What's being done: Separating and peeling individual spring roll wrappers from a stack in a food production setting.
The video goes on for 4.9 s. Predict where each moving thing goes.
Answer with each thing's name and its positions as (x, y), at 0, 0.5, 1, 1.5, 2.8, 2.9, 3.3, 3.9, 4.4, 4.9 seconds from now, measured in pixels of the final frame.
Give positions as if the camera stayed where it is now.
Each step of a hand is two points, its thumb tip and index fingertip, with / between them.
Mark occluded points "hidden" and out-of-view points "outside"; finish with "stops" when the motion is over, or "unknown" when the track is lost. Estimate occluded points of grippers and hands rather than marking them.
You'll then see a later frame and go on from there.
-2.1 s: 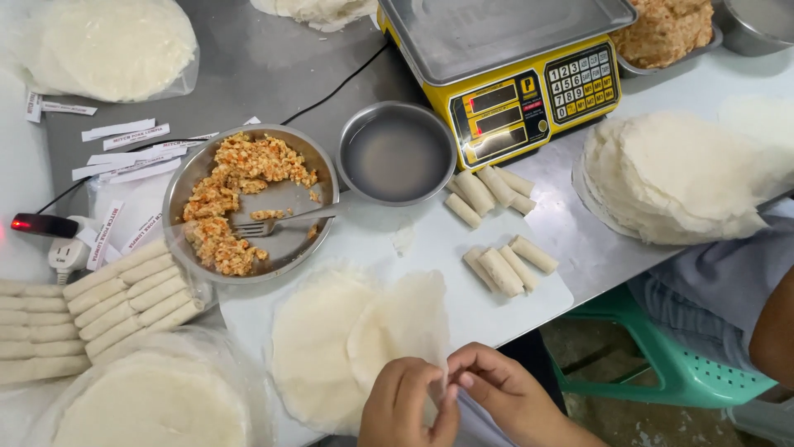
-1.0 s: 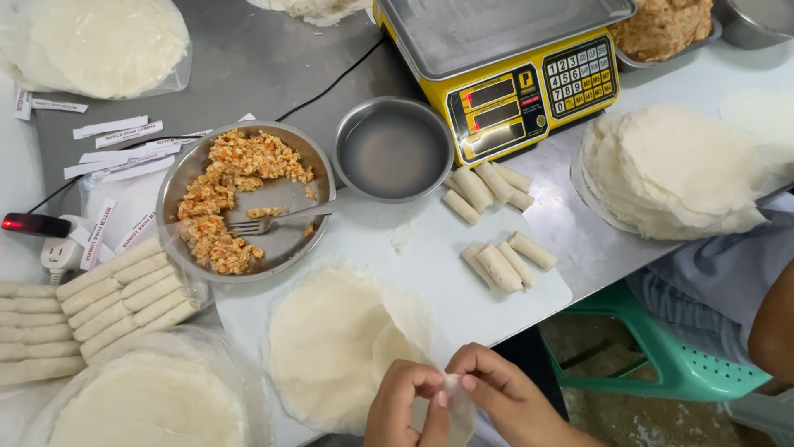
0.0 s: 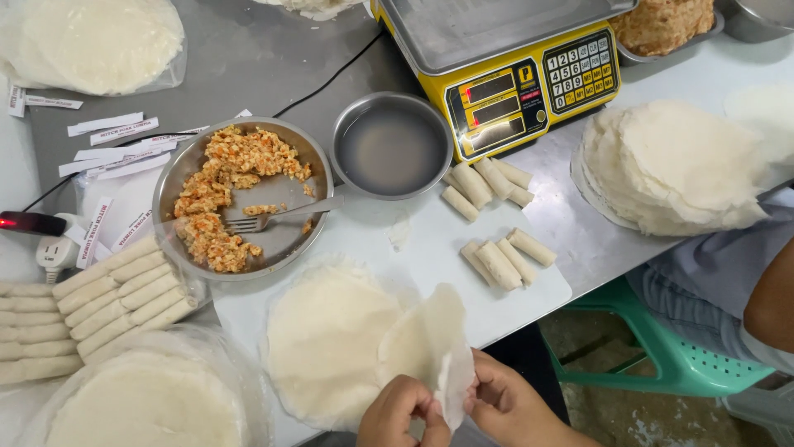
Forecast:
thin round spring roll wrapper with small holes: (428, 345) (417, 347) (392, 335) (408, 337) (434, 346) (423, 347) (425, 345) (429, 358) (447, 378) (431, 374)
left hand: (433, 411)/(426, 422) (417, 418)/(416, 429) (418, 433)/(425, 424) (454, 398)/(428, 405) (416, 389)/(427, 421) (431, 387)/(437, 421) (432, 394)/(424, 379) (446, 389)/(434, 401) (408, 378)/(398, 400) (453, 386)/(445, 391)
right hand: (457, 393)/(453, 392) (471, 355)/(492, 374) (462, 385)/(428, 364) (449, 378)/(430, 380) (459, 387)/(437, 363) (461, 386)/(462, 384) (464, 390)/(441, 373) (466, 380)/(464, 375) (480, 350)/(481, 361) (460, 385)/(457, 379)

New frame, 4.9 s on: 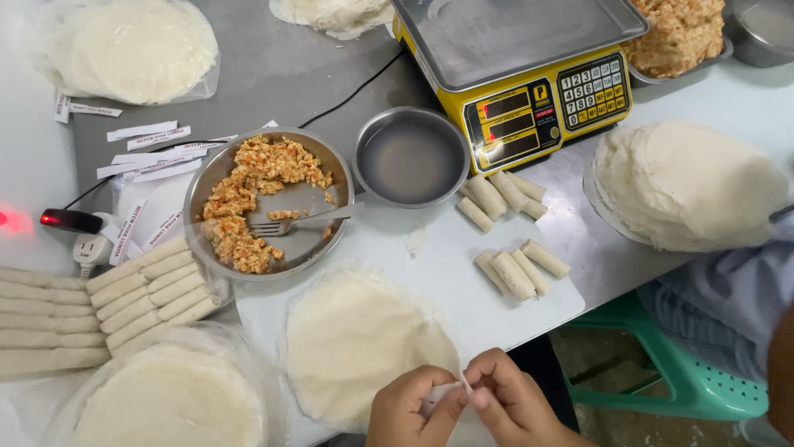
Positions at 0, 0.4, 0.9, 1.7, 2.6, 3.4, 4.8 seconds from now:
thin round spring roll wrapper with small holes: (444, 379) (465, 390) (470, 391) (481, 395) (474, 399) (467, 395) (491, 391)
thin round spring roll wrapper: hidden hidden hidden (422, 401) (425, 384) (430, 384) (416, 407)
left hand: (467, 390)/(458, 395) (406, 372)/(406, 391) (427, 393)/(428, 405) (385, 383)/(382, 412) (451, 402)/(434, 409) (441, 389)/(446, 393) (401, 395)/(392, 424)
right hand: (473, 389)/(470, 384) (519, 351)/(515, 368) (483, 357)/(484, 368) (509, 353)/(514, 373) (459, 416)/(463, 396) (462, 407)/(447, 399) (561, 368)/(542, 364)

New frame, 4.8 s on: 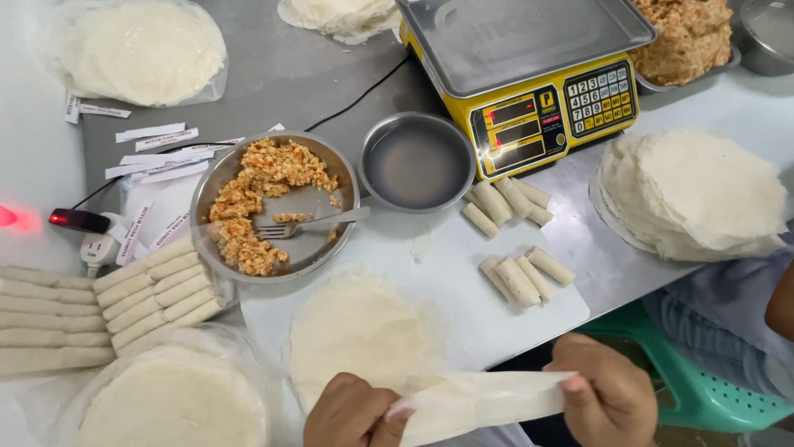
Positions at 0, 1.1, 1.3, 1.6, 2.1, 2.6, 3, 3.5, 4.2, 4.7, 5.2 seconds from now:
thin round spring roll wrapper with small holes: (496, 397) (656, 360) (713, 355) (648, 370) (540, 359) (394, 372) (356, 362) (339, 363) stops
thin round spring roll wrapper: (424, 412) (339, 404) (306, 387) (393, 370) (342, 336) (342, 336) hidden hidden hidden hidden hidden
left hand: (407, 399)/(397, 428) (223, 398)/(220, 413) (274, 385)/(267, 392) (340, 354)/(349, 383) (424, 374)/(425, 338) (332, 385)/(367, 359) (362, 445)/(368, 428) (299, 443)/(231, 403) outside/(221, 443) (148, 418)/(126, 410) (166, 412)/(145, 421)
right hand: (568, 376)/(548, 370) (752, 327)/(728, 352) (752, 330)/(730, 369) (740, 322)/(714, 349) (539, 370)/(536, 367) (494, 316)/(478, 317) (456, 387)/(439, 380) (457, 364)/(444, 360) (460, 362)/(446, 356) (457, 362)/(445, 352) (463, 355)/(450, 351)

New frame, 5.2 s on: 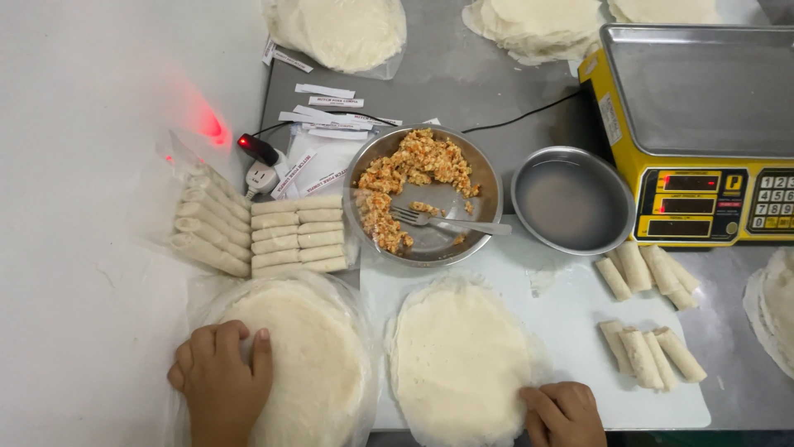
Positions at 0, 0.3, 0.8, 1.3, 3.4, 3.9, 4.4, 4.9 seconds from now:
small bunch of spring roll wrappers: hidden hidden hidden hidden hidden hidden outside (491, 403)
left hand: (262, 339)/(243, 339) (314, 350)/(309, 317) (332, 341)/(329, 350) (334, 341)/(327, 349) unknown
right hand: (536, 402)/(526, 393) (538, 399)/(528, 391) (541, 400)/(529, 390) (537, 402)/(527, 390) (329, 369)/(306, 346) (334, 371)/(308, 347) (406, 446)/(366, 407) (567, 397)/(549, 352)

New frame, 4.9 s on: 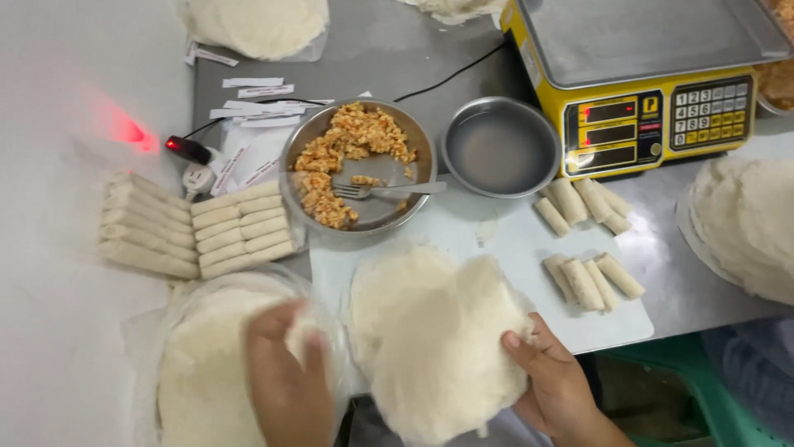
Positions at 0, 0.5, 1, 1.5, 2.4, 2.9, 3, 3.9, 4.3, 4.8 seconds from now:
small bunch of spring roll wrappers: (447, 354) (478, 348) (466, 353) (486, 342) (496, 347) (500, 346) (499, 346) (499, 369) (498, 361) (501, 371)
left hand: (320, 337)/(305, 311) (499, 402)/(487, 381) (486, 387)/(449, 348) (464, 365)/(464, 402) (520, 395)/(478, 396) (504, 378)/(486, 402) (522, 392)/(492, 385) (494, 380)/(488, 402) (506, 379)/(515, 366) (466, 355)/(470, 361)
right hand: (512, 332)/(497, 295) (546, 342)/(504, 317) (509, 385)/(493, 357) (524, 430)/(505, 384) (510, 411)/(488, 352) (506, 397)/(497, 365) (508, 398)/(496, 370) (503, 412)/(489, 404) (504, 408)/(492, 396) (506, 403)/(490, 385)

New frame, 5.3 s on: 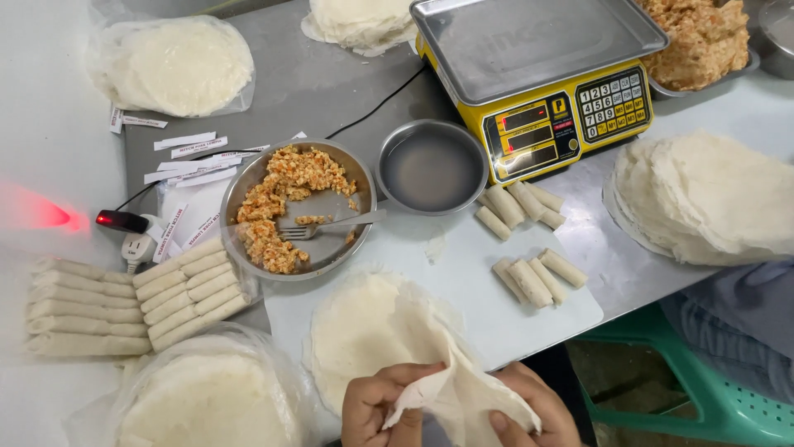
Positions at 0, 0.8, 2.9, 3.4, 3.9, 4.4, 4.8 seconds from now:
small bunch of spring roll wrappers: (481, 391) (503, 390) (570, 332) (563, 344) (497, 367) (495, 365) (491, 355)
thin translucent spring roll wrapper: (419, 391) (449, 390) (334, 389) (379, 363) (382, 347) stops
left hand: (421, 390)/(411, 400) (408, 411)/(409, 369) (322, 391)/(324, 371) (344, 370)/(347, 349) (414, 403)/(411, 375) (507, 418)/(505, 390) (526, 412)/(489, 397)
right hand: (490, 411)/(480, 374) (521, 400)/(495, 374) (629, 323)/(623, 327) (621, 329)/(614, 328) (550, 356)/(538, 348) (526, 358)/(508, 348) (516, 409)/(491, 409)

